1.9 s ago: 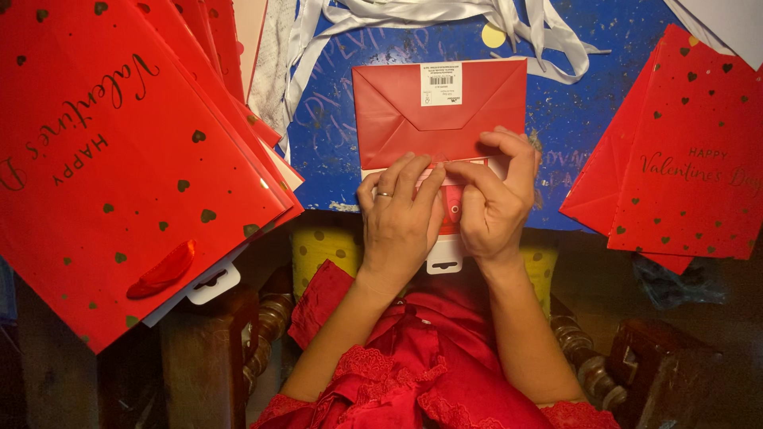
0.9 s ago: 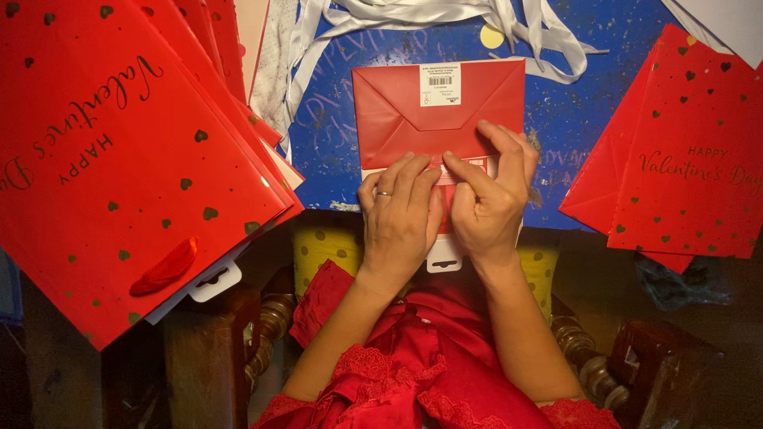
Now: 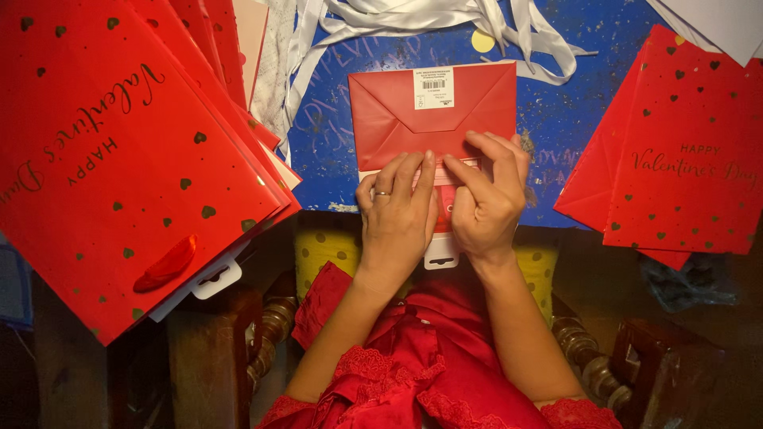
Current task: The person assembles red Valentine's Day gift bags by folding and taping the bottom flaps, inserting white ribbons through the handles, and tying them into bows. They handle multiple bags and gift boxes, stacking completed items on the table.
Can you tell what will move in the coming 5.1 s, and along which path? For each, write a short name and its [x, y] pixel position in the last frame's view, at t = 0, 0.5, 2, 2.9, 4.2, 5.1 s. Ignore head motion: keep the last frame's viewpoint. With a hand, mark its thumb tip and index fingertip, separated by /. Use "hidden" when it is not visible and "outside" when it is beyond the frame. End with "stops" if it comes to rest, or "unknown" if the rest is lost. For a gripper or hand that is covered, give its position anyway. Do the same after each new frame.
cream and red Packed with Love gift bag: [436, 155] [436, 178] [417, 172] [434, 170] [438, 170] [444, 177]
white satin ribbon: [551, 62] [551, 62] [588, 61] [466, 271] [460, 269] [419, 230]
left hand: [435, 194]/[430, 154] [419, 205]/[422, 180] [414, 230]/[412, 225] [431, 239]/[434, 222] [437, 232]/[437, 228] [362, 214]/[363, 205]
right hand: [466, 181]/[447, 159] [471, 209]/[471, 172] [526, 127]/[541, 110] [500, 269]/[502, 265] [467, 239]/[477, 238] [468, 245]/[474, 223]

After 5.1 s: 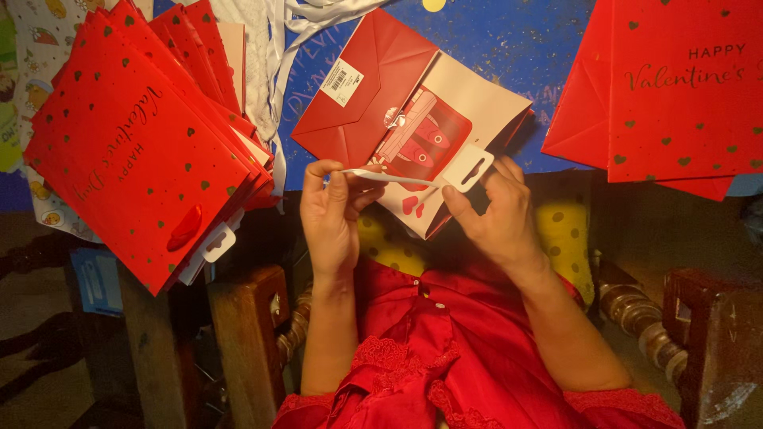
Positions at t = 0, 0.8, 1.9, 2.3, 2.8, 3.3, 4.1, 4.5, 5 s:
white satin ribbon: [387, 178] [364, 179] [389, 152] [448, 148] [450, 155] [454, 150] [440, 146] [426, 141] [413, 155]
left hand: [336, 172]/[340, 165] [299, 180]/[294, 178] [401, 154]/[381, 130] [457, 146]/[459, 137] [461, 155]/[462, 147] [465, 151]/[461, 148] [460, 148]/[455, 133] [401, 142]/[413, 124] [433, 195]/[422, 152]
right hand: [446, 190]/[453, 167] [453, 194]/[456, 174] [482, 184]/[510, 121] [512, 176]/[506, 127] [510, 183]/[496, 144] [497, 164]/[494, 141] [478, 160]/[479, 154] [470, 165]/[475, 155] [476, 157]/[479, 154]

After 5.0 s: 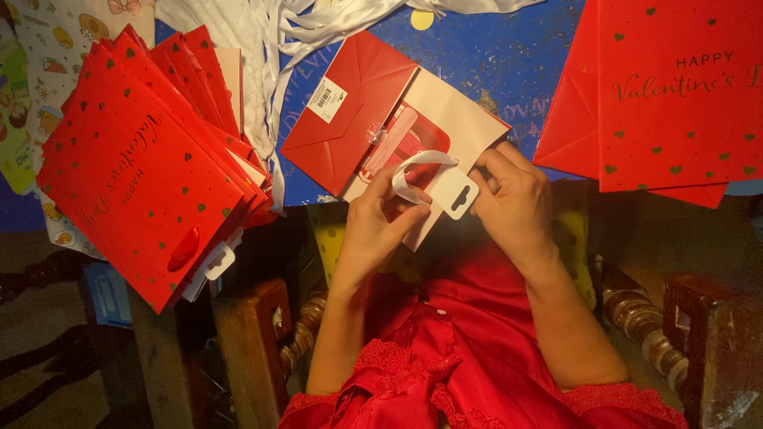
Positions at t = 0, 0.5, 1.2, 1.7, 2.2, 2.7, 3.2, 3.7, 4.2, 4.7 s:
cream and red Packed with Love gift bag: [396, 135] [398, 134] [402, 135] [406, 134] [411, 133] [411, 134] [410, 135] [407, 139] [401, 159] [377, 200]
white satin ribbon: [405, 170] [406, 166] [403, 168] [418, 160] [447, 172] [479, 170] [509, 162] [468, 189] [414, 177] [374, 202]
left hand: [426, 209]/[414, 167] [413, 195]/[408, 166] [382, 170]/[381, 154] [405, 166]/[402, 162] [422, 182]/[411, 172] [452, 191]/[427, 184] [465, 212]/[432, 183] [423, 210]/[414, 209] [371, 236]/[363, 235] [339, 234]/[327, 234]
right hand: [467, 171]/[470, 168] [471, 169]/[470, 165] [469, 169]/[475, 163] [484, 169]/[484, 163] [539, 170]/[536, 168] [583, 163]/[582, 166] [605, 156]/[600, 160] [526, 203]/[514, 203] [440, 226]/[445, 218] [420, 303]/[472, 241]

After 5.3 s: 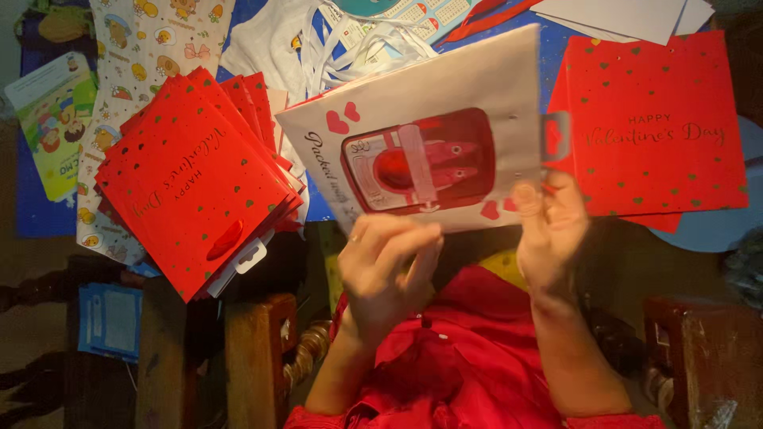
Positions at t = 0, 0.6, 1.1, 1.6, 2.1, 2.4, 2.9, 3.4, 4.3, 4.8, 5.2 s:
cream and red Packed with Love gift bag: [417, 149] [396, 179] [396, 179] [393, 181] [393, 179] [393, 178] [391, 171] stops
white satin ribbon: [463, 72] [463, 72] [463, 70] [490, 118] [582, 198] [558, 363] [464, 196] [451, 193] [403, 191] [399, 194] [405, 191]
left hand: [432, 239]/[428, 233] [478, 202]/[450, 174] [478, 207]/[452, 178] [470, 207]/[447, 186] [465, 208]/[445, 190] [462, 216]/[440, 197] [460, 213]/[439, 183] [446, 196]/[442, 187] [355, 187]/[353, 183] [335, 190]/[333, 184] [334, 177]/[337, 171]
right hand: [521, 192]/[526, 177] [522, 174]/[512, 162] [506, 88]/[514, 78] [556, 149]/[562, 143] [708, 227]/[703, 213] outside [470, 194]/[472, 187] [460, 199]/[463, 191] [467, 194]/[472, 191] [468, 191]/[461, 161] [462, 197]/[459, 190]

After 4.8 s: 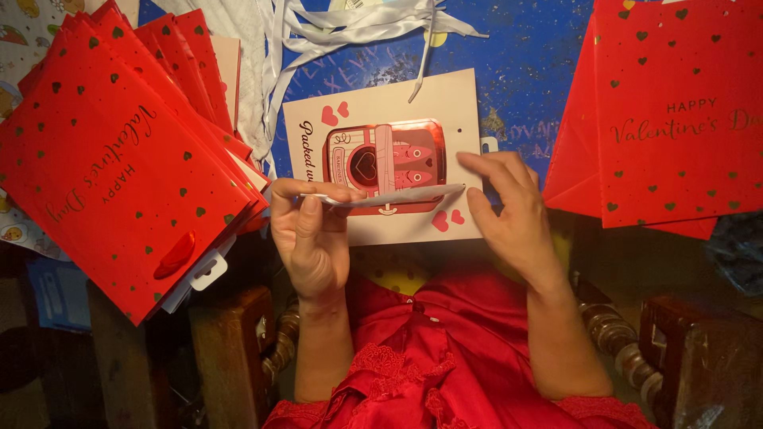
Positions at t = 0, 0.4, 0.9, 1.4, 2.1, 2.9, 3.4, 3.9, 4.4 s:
white satin ribbon: [391, 197] [398, 191] [399, 164] [407, 184] [431, 205] [431, 200] [420, 182] [442, 165] [465, 151]
left hand: [312, 199]/[310, 191] [311, 182]/[313, 173] [330, 124]/[334, 119] [382, 185]/[366, 181] [440, 145]/[442, 133] [438, 139]/[440, 126] [427, 136]/[434, 131] [439, 174]/[440, 147] [444, 194]/[447, 157]
right hand: [472, 192]/[466, 155] [465, 196]/[461, 188] [465, 212]/[467, 201] [440, 188]/[457, 182] [487, 150]/[493, 117] [461, 143]/[465, 135] [482, 129]/[482, 126] [521, 118]/[518, 117] [572, 116]/[569, 107]

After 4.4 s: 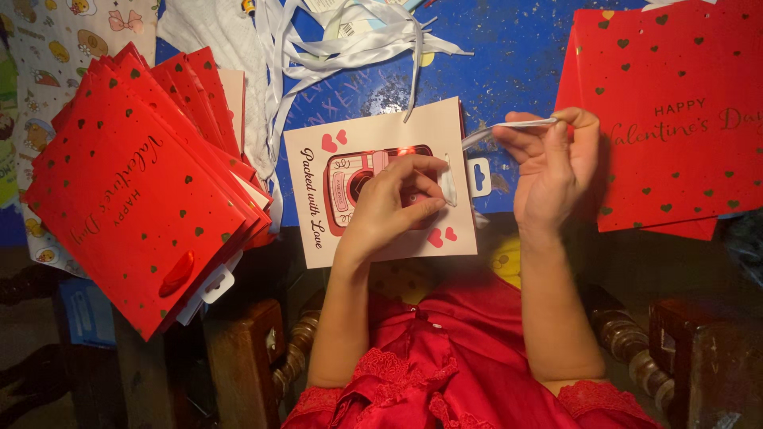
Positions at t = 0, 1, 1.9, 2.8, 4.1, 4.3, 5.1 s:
cream and red Packed with Love gift bag: [379, 184] [381, 187] [393, 194] [454, 190] [424, 181] [460, 164] [97, 186]
white satin ribbon: [459, 161] [453, 209] [438, 211] [401, 273] hidden hidden hidden
left hand: [439, 204]/[441, 168] [442, 192]/[429, 168] [431, 233]/[417, 218] [360, 286]/[345, 280] [327, 259]/[318, 237] [345, 262]/[341, 245] [173, 260]/[150, 223]
right hand: [561, 122]/[558, 113] [479, 219]/[464, 220] [488, 227]/[468, 202] [477, 200]/[447, 173] [520, 179]/[535, 150] [517, 173]/[547, 137] [341, 243]/[325, 219]

